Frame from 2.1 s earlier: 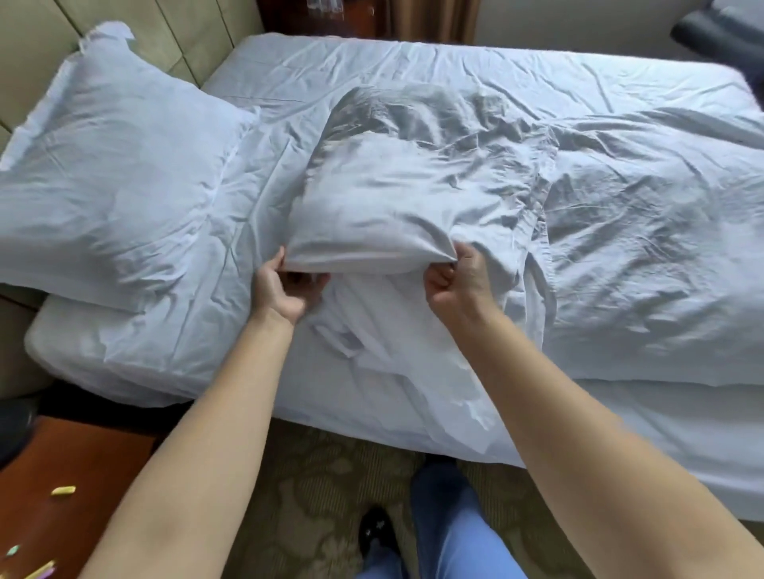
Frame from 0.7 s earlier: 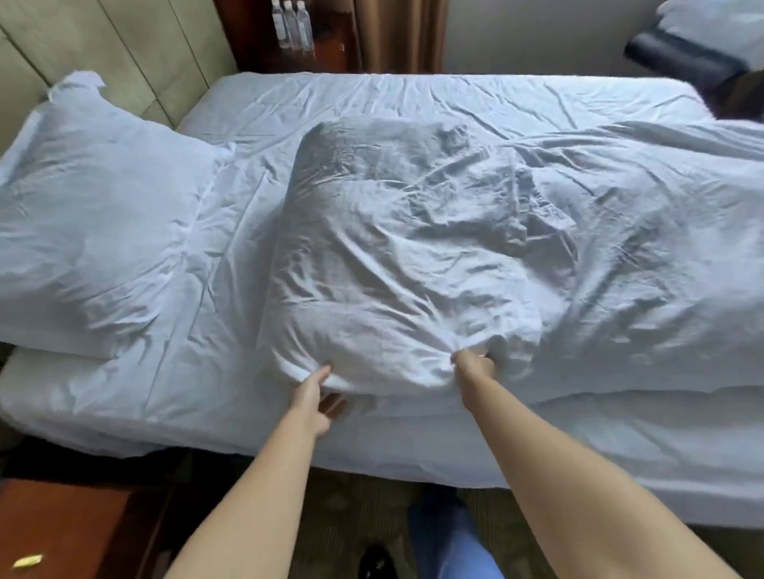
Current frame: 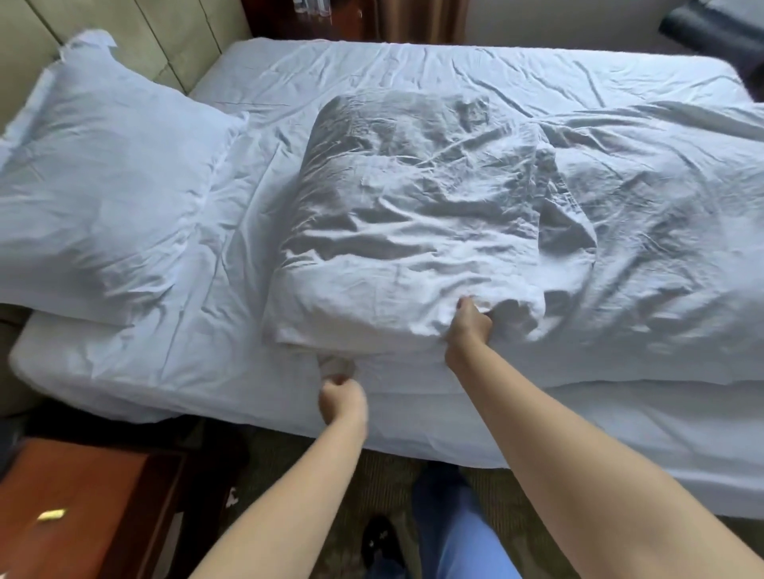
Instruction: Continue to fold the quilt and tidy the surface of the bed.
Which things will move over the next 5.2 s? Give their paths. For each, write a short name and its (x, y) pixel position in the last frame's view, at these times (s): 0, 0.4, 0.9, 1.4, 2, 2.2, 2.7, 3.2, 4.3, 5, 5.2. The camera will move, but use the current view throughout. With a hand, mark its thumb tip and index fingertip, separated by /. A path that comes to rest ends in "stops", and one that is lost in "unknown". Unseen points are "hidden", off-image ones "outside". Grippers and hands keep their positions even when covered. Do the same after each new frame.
white quilt: (543, 233) (548, 233) (535, 233) (550, 235) (593, 253) (582, 249) (581, 241) (608, 233) (589, 245) (638, 235) (641, 244)
left hand: (347, 385)/(353, 378) (351, 342)/(345, 319) (246, 370)/(253, 381) (332, 377)/(328, 366) (393, 365)/(400, 349) (416, 358)/(441, 321) (426, 327)/(465, 289) (444, 305)/(465, 270) (465, 368)/(467, 335) (468, 281)/(481, 236) (490, 340)/(500, 310)
right hand: (460, 300)/(449, 311) (463, 219)/(464, 224) (472, 228)/(475, 233) (476, 319)/(478, 320) (479, 367)/(471, 363) (513, 373)/(506, 369) (489, 354)/(467, 372) (525, 320)/(512, 320) (525, 329)/(537, 355) (571, 208)/(588, 167) (579, 265)/(597, 244)

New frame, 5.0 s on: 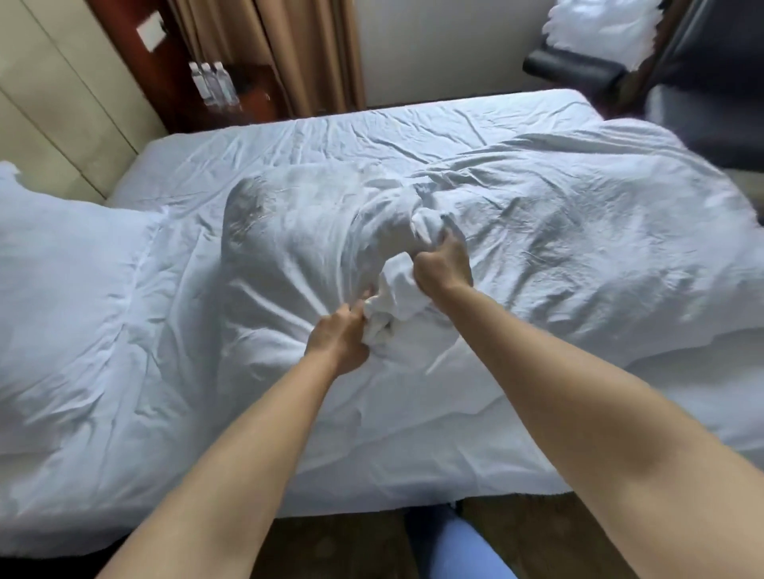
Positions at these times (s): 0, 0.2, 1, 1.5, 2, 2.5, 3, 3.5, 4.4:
white quilt: (483, 269) (496, 272) (494, 274) (500, 271) (493, 293) (470, 299) (471, 251) (466, 240) (449, 240)
left hand: (362, 336)/(367, 292) (397, 383)/(405, 351) (465, 385)/(458, 377) (470, 404)/(481, 393) (411, 405)/(431, 388) (387, 383)/(392, 371) (346, 240)/(355, 226) (363, 342)/(378, 336) (376, 224)/(387, 220)
right hand: (422, 259)/(432, 221) (451, 300)/(466, 278) (466, 362)/(462, 374) (522, 384)/(525, 381) (433, 405)/(419, 353) (380, 465)/(344, 447) (402, 293)/(414, 264) (441, 265)/(476, 278) (421, 212)/(401, 225)

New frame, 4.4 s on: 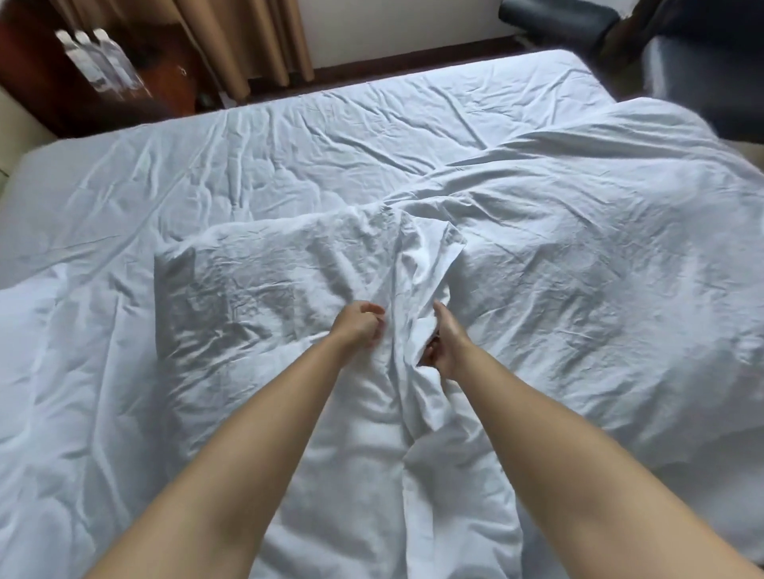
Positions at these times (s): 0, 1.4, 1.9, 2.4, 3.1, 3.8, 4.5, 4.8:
white quilt: (477, 346) (451, 295) (435, 280) (434, 288) (427, 281) (444, 317) (484, 386) (492, 431)
left hand: (370, 325)/(384, 315) (383, 218)/(383, 221) (335, 199)/(351, 201) (321, 200)/(325, 206) (298, 194)/(292, 195) (362, 295)/(367, 282) (407, 457)/(411, 467) outside/(465, 562)
right hand: (431, 299)/(406, 323) (411, 232)/(415, 238) (353, 213)/(340, 204) (340, 269)/(354, 240) (349, 269)/(353, 259) (363, 364)/(377, 322) (429, 526)/(426, 490) (470, 500)/(471, 503)

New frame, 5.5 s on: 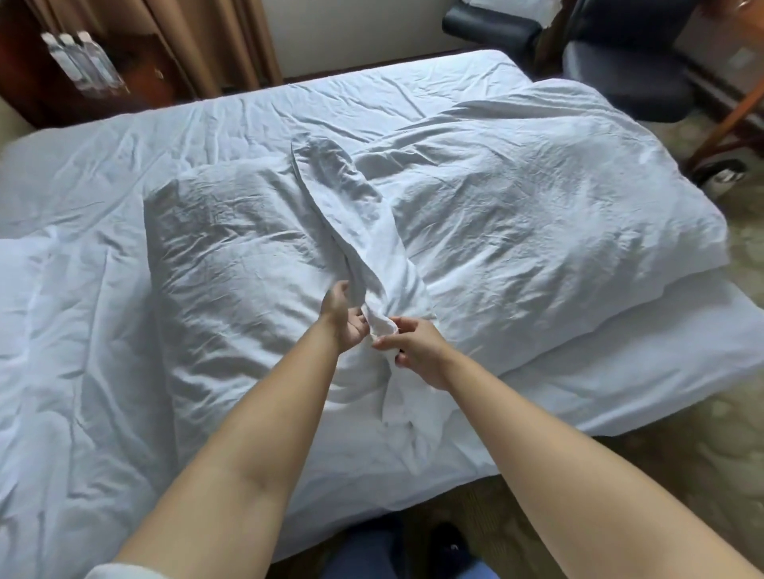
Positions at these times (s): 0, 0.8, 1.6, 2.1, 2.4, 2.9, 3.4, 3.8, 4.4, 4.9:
white quilt: (430, 269) (426, 272) (414, 283) (413, 279) (414, 284) (414, 285) (420, 291) (433, 280) (434, 252) (441, 249)
left hand: (362, 288)/(368, 296) (344, 295)/(344, 285) (303, 165)/(305, 143) (311, 134)/(313, 143) (306, 167)/(318, 168) (275, 167)/(279, 168) (300, 203)/(309, 192) (315, 284)/(335, 273) (333, 388)/(348, 360) (419, 446)/(410, 396)
right hand: (374, 349)/(369, 330) (361, 318)/(362, 314) (315, 196)/(339, 173) (333, 162)/(330, 163) (304, 163)/(311, 158) (315, 204)/(315, 196) (322, 257)/(325, 238) (353, 293)/(349, 291) (398, 370)/(380, 357) (484, 417)/(468, 398)

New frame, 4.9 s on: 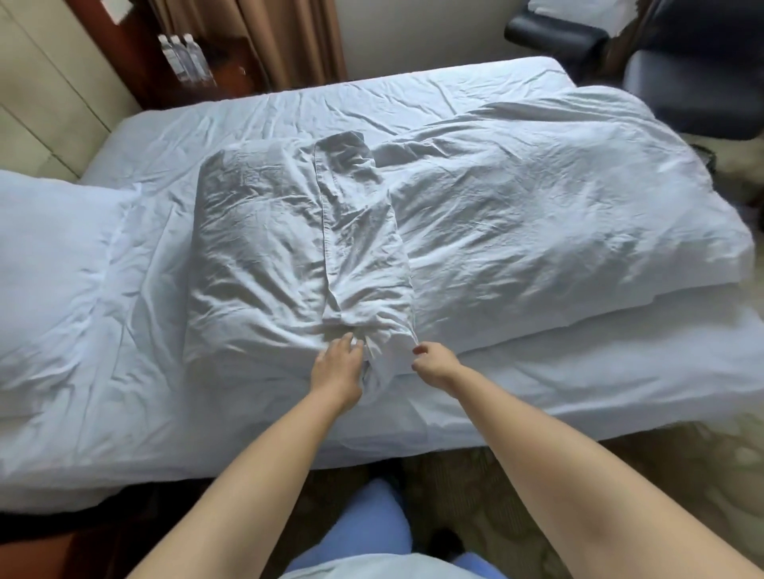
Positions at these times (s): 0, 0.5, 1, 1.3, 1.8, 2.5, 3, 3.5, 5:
white quilt: (448, 239) (417, 247) (417, 247) (417, 247) (417, 247) (602, 186) (618, 175) (670, 140) (664, 151)
left hand: (353, 372)/(357, 333) (422, 288)/(433, 271) (548, 253)/(552, 242) (627, 249)/(625, 243) (687, 235)/(685, 233) (712, 249)/(706, 228) (708, 243)/(696, 226) (737, 86)/(699, 108) outside/(753, 165)
right hand: (418, 363)/(414, 351) (483, 294)/(478, 284) (630, 257)/(614, 247) (725, 239)/(697, 230) (760, 241)/(737, 238) (731, 246)/(708, 276) (725, 225)/(731, 225) (726, 181)/(703, 179) (712, 123)/(707, 99)

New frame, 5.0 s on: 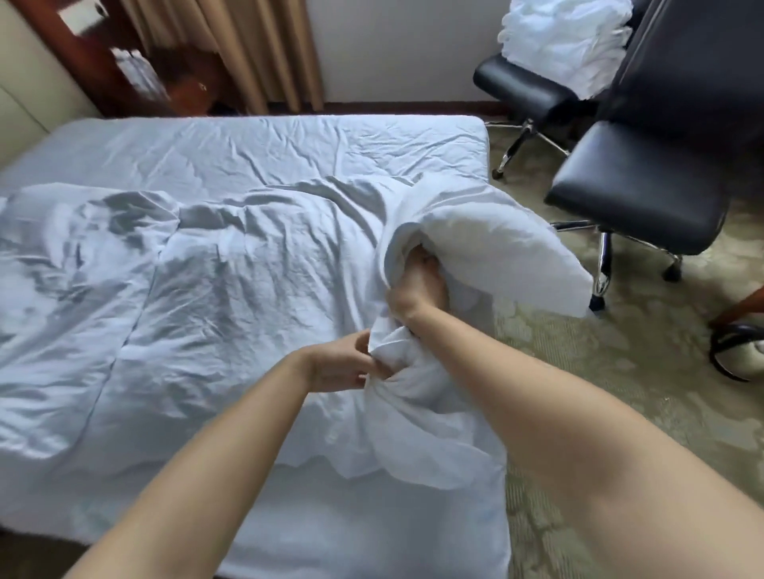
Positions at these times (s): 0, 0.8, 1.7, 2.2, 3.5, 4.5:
white quilt: (263, 322) (136, 324) (136, 317) (66, 310) (110, 326) (66, 382)
left hand: (393, 385)/(411, 355) (180, 345)/(178, 337) (168, 317)/(172, 327) (150, 213)/(166, 219) (177, 312)/(173, 314) (128, 520)/(148, 502)
right hand: (395, 285)/(415, 249) (190, 407)/(210, 368) (205, 337)/(229, 288) (122, 277)/(108, 249) (185, 380)/(190, 320) (190, 546)/(206, 519)

